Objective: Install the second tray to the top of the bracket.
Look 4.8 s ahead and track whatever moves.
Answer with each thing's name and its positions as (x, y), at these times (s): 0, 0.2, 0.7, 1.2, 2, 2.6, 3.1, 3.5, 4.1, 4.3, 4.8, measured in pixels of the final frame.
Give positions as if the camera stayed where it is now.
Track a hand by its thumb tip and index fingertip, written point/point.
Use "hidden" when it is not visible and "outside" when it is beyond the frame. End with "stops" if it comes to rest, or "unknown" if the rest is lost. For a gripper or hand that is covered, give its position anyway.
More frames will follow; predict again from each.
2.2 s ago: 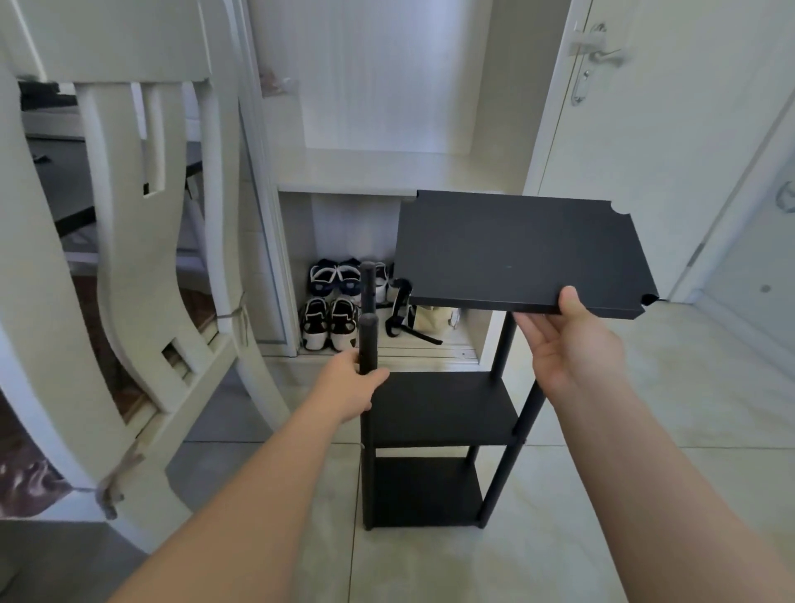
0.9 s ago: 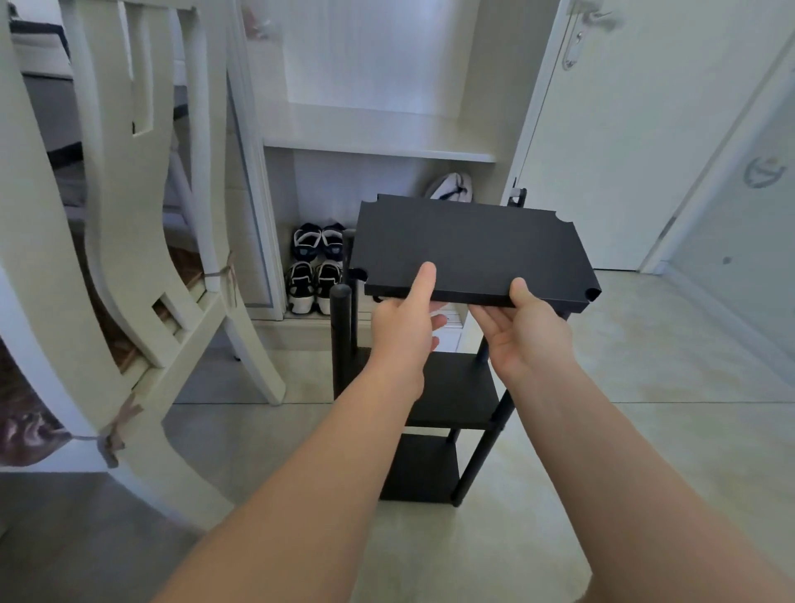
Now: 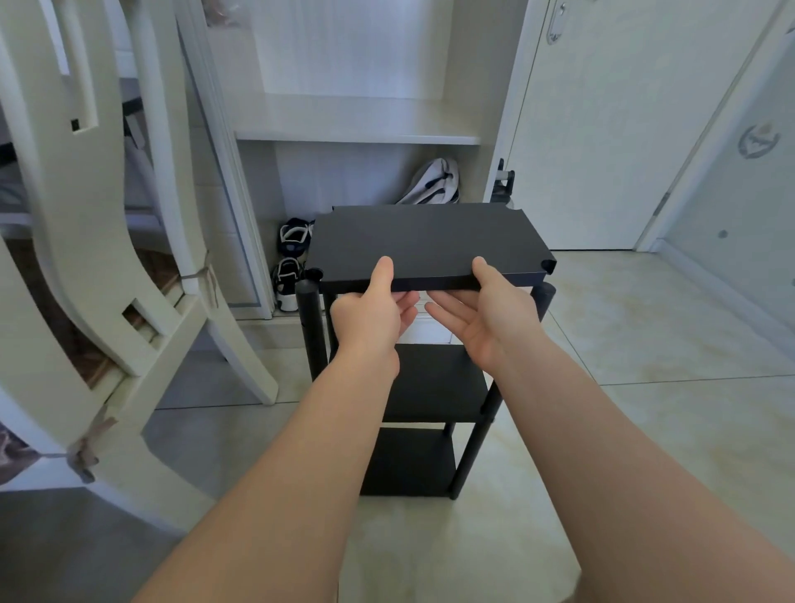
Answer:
left hand: (386, 259)/(391, 276) (382, 260)/(385, 276) (384, 263)/(387, 278) (382, 263)/(387, 278) (385, 257)/(387, 270) (393, 249)/(397, 268) (382, 250)/(388, 269) (382, 248)/(389, 265) (384, 257)/(387, 276) (382, 262)/(383, 282) (382, 274)/(379, 289)
right hand: (467, 263)/(457, 269) (462, 264)/(454, 270) (467, 269)/(456, 282) (471, 267)/(458, 287) (475, 261)/(463, 278) (483, 250)/(472, 271) (473, 251)/(463, 273) (471, 244)/(459, 265) (475, 258)/(462, 277) (468, 261)/(456, 277) (465, 275)/(453, 291)

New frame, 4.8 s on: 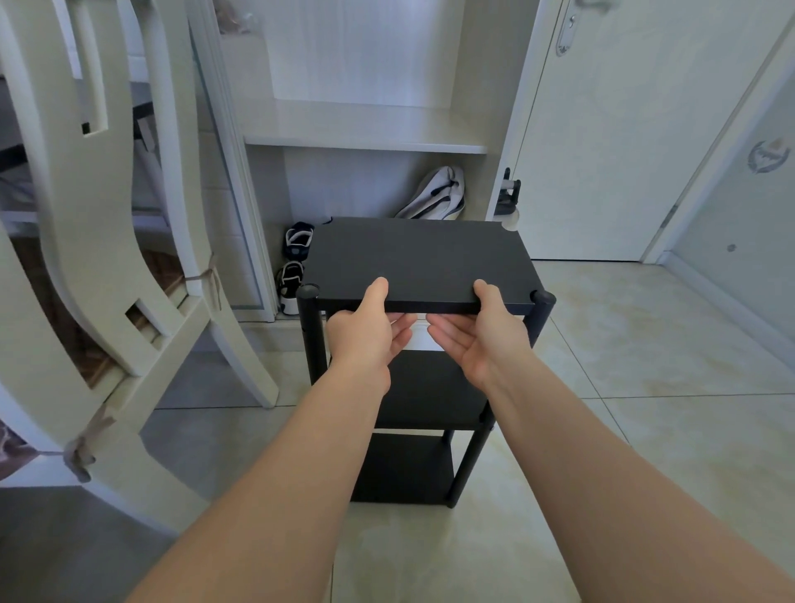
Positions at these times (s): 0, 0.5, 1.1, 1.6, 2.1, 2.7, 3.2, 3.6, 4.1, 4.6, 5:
black shelf rack frame: (421, 390) (421, 390) (426, 394) (430, 409) (409, 394) (402, 397) stops
left hand: (383, 282)/(379, 297) (397, 276)/(387, 297) (402, 286)/(404, 298) (466, 308)/(459, 320) (395, 297)/(400, 306) (380, 290)/(382, 299) (381, 292)/(382, 299) (384, 282)/(387, 292) (381, 283)/(387, 298) (387, 279)/(390, 298) (387, 280)/(388, 301)
right hand: (466, 284)/(454, 300) (486, 269)/(483, 330) (528, 282)/(526, 295) (525, 286)/(521, 303) (513, 262)/(501, 285) (467, 283)/(463, 297) (470, 292)/(467, 303) (485, 283)/(475, 303) (480, 281)/(476, 301) (487, 277)/(482, 304) (490, 278)/(486, 308)

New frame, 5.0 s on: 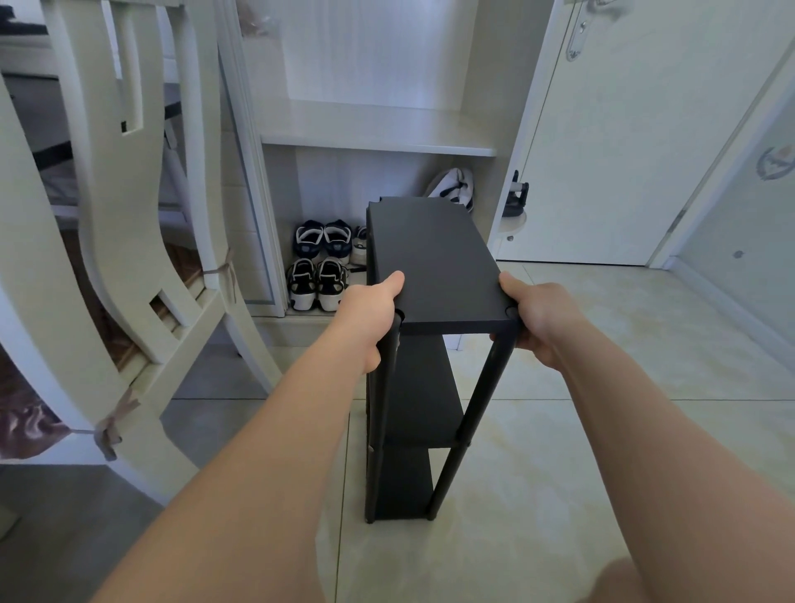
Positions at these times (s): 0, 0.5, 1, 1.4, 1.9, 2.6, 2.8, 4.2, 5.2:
black notched tray: (436, 261) (435, 260) (438, 260) (435, 263) (449, 261) (471, 260) (470, 258) (432, 270) (436, 260)
black shelf rack frame: (416, 392) (415, 391) (418, 390) (415, 395) (417, 388) (442, 384) (442, 383) (426, 413) (417, 393)
left hand: (402, 275)/(401, 296) (400, 272)/(408, 295) (402, 276)/(399, 292) (408, 272)/(394, 298) (387, 274)/(374, 298) (393, 271)/(390, 278) (387, 279)/(397, 276) (472, 298)/(467, 314) (416, 277)/(422, 296)
right hand: (499, 276)/(494, 305) (493, 275)/(488, 303) (495, 276)/(497, 304) (492, 281)/(489, 308) (484, 299)/(473, 322) (566, 263)/(562, 271) (562, 268)/(600, 257) (537, 274)/(521, 303) (501, 278)/(494, 301)

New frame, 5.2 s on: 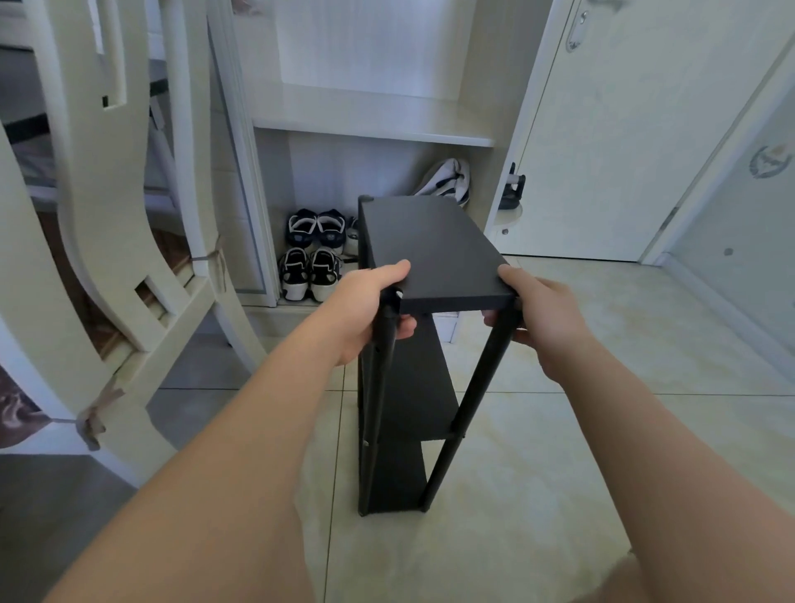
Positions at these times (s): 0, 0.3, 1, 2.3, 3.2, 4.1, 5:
black notched tray: (432, 249) (434, 249) (436, 258) (435, 266) (436, 268) stops
left hand: (412, 266)/(418, 285) (408, 264)/(407, 274) (400, 280)/(401, 287) (395, 279)/(400, 291) (396, 280)/(402, 295) (394, 281)/(391, 296) (397, 283)/(401, 304)
right hand: (499, 269)/(490, 292) (498, 269)/(492, 288) (496, 286)/(496, 301) (496, 287)/(497, 296) stops

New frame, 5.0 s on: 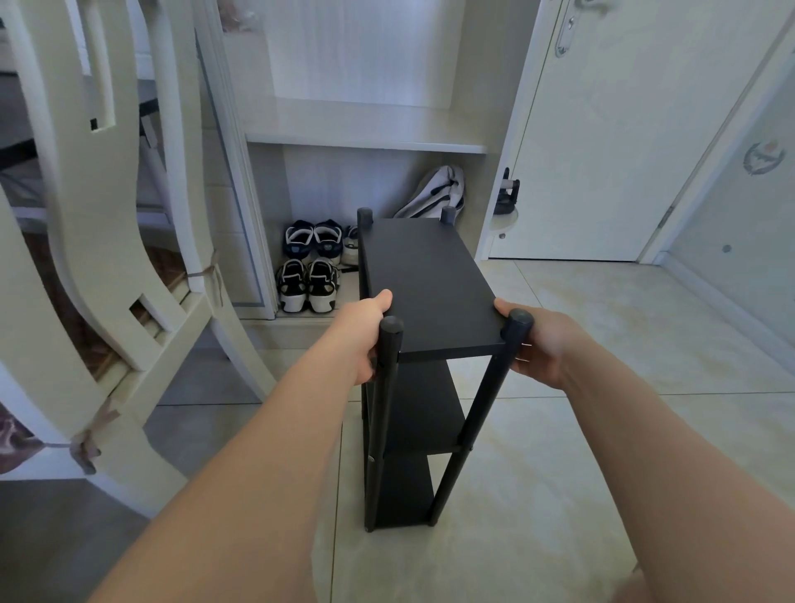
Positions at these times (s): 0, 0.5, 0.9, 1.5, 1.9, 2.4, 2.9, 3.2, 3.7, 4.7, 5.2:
black notched tray: (427, 283) (426, 289) (426, 287) (426, 289) (427, 288) (432, 281) (490, 271) (504, 270) (504, 279) (493, 285) (491, 284)
black shelf rack frame: (415, 405) (415, 408) (417, 407) (417, 409) (419, 410) (418, 417) (461, 373) (476, 365) (474, 372) (466, 387) (460, 389)
left hand: (392, 295)/(396, 315) (392, 299)/(397, 320) (390, 298)/(398, 319) (393, 297)/(399, 317) (396, 314)/(394, 336) (392, 316)/(402, 340) (519, 355)/(514, 345) (403, 289)/(383, 270) (413, 299)/(414, 296) (526, 380)/(524, 373) (403, 271)/(425, 294)
right hand: (490, 301)/(490, 315) (485, 313)/(486, 327) (486, 311)/(489, 324) (496, 312)/(493, 326) (483, 295)/(490, 282) (389, 337)/(392, 317) (576, 323)/(559, 298) (578, 311)/(606, 277) (504, 325)/(529, 283) (560, 288)/(542, 302) (525, 308)/(514, 320)

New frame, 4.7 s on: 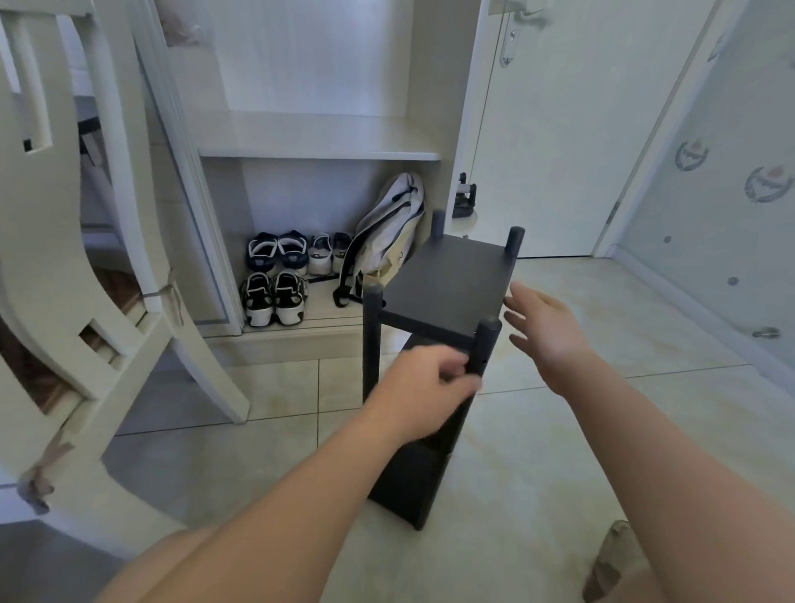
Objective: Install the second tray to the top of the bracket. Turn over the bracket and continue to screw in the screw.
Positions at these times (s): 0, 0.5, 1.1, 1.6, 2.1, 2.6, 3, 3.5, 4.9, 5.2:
black notched tray: (447, 286) (446, 286) (439, 294) (442, 294) (441, 295) (441, 295) (436, 294) (437, 290) (490, 403) (466, 409)
black shelf rack frame: (429, 385) (424, 388) (420, 400) (422, 400) (421, 402) (422, 402) (421, 405) (416, 403) (402, 409) (384, 417)
left hand: (482, 374)/(482, 368) (363, 278)/(386, 299) (396, 307)/(392, 321) (398, 313)/(393, 322) (392, 311)/(393, 321) (382, 306)/(390, 320) (390, 413)/(384, 388) (409, 417)/(399, 429) (463, 449)/(444, 444) (444, 466)/(426, 463)
right hand: (509, 285)/(494, 300) (478, 306)/(470, 318) (491, 323)/(490, 335) (494, 324)/(496, 337) (495, 324)/(495, 342) (505, 312)/(499, 337) (458, 333)/(446, 309) (386, 329)/(371, 304) (535, 435)/(533, 427) (513, 454)/(505, 447)

